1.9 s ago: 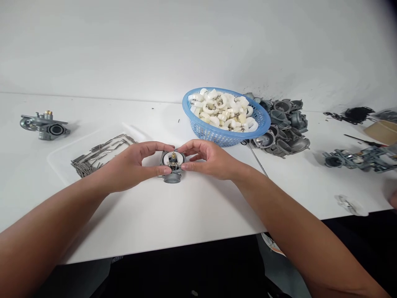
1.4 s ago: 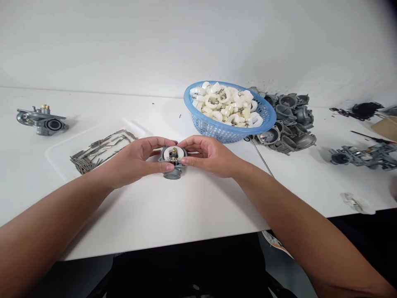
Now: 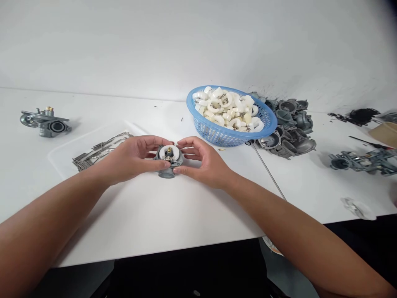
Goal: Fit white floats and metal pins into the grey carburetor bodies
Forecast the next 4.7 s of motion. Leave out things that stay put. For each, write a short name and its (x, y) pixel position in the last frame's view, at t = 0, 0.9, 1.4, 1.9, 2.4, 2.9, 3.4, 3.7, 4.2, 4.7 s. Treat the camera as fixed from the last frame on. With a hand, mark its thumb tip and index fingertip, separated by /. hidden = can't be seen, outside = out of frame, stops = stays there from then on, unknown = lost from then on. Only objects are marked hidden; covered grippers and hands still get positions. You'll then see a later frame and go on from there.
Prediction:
grey carburetor body: (167, 162) (167, 175) (169, 170) (170, 168) (172, 168) (173, 167) (173, 158) stops
white plastic float: (169, 152) (168, 165) (169, 160) (169, 158) (171, 157) (172, 157) (171, 148) stops
left hand: (172, 163)/(175, 150) (171, 178)/(174, 163) (175, 171)/(174, 158) (172, 168)/(172, 156) (175, 169)/(175, 156) (177, 168)/(176, 155) (178, 157)/(172, 145) (178, 153)/(171, 142) (179, 154)/(172, 142) (176, 153)/(172, 139)
right hand: (174, 172)/(177, 147) (183, 154)/(184, 157) (191, 157)/(184, 158) (183, 150)/(185, 148) (187, 150)/(188, 155) (188, 151)/(186, 151) (187, 143)/(182, 140) (185, 145)/(186, 150) (184, 146)/(185, 151) (184, 150)/(181, 148)

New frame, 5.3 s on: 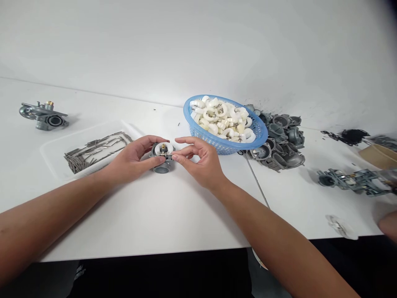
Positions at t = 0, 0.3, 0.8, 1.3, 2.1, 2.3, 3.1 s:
left hand: (167, 156)/(167, 145) (167, 156)/(169, 145) (164, 160)/(169, 145) (165, 158)/(166, 146) (166, 158)/(167, 146) (165, 158)/(167, 147) (165, 164)/(167, 149)
right hand: (174, 156)/(174, 143) (172, 159)/(172, 150) (170, 160)/(171, 155) (174, 158)/(171, 156) (173, 158)/(174, 151) stops

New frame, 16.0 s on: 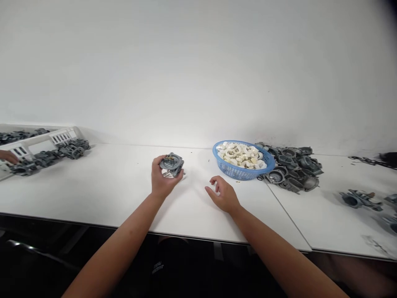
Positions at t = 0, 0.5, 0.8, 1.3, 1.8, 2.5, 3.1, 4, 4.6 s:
grey carburetor body: (171, 165) (211, 171) (209, 172) (212, 172) (212, 171) (209, 175) (209, 175) (207, 178) (210, 177)
white plastic float: hidden hidden hidden hidden hidden hidden (235, 159) (213, 174) (219, 169)
left hand: (181, 170)/(165, 156) (217, 179)/(208, 164) (210, 182)/(207, 168) (213, 181)/(207, 169) (211, 175)/(205, 172) (213, 183)/(212, 171) (218, 183)/(205, 174) (217, 184)/(209, 179) (220, 185)/(209, 169)
right hand: (209, 188)/(212, 185) (211, 184)/(221, 168) (205, 177)/(209, 170) (210, 180)/(213, 165) (211, 179)/(213, 163) (212, 179)/(208, 166) (231, 160)/(230, 156) (217, 176)/(215, 175) (220, 170)/(221, 166)

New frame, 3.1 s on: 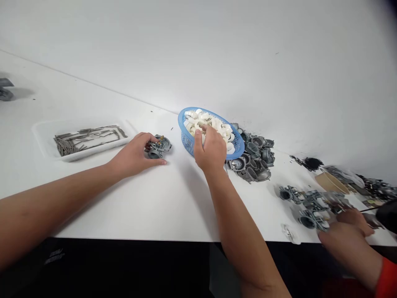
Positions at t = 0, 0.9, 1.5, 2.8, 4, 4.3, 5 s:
white plastic float: (202, 132) (163, 146) (175, 140) (156, 142) (164, 140) (163, 141) (163, 144)
left hand: (169, 159)/(157, 144) (167, 160)/(159, 151) (170, 163)/(164, 138) (164, 145)/(153, 145) (157, 140)/(162, 134) (158, 141)/(165, 138) (160, 152)/(163, 136)
right hand: (196, 132)/(197, 126) (169, 150)/(166, 149) (177, 143)/(179, 137) (160, 151)/(158, 141) (167, 146)/(164, 136) (170, 146)/(165, 141) (165, 151)/(170, 142)

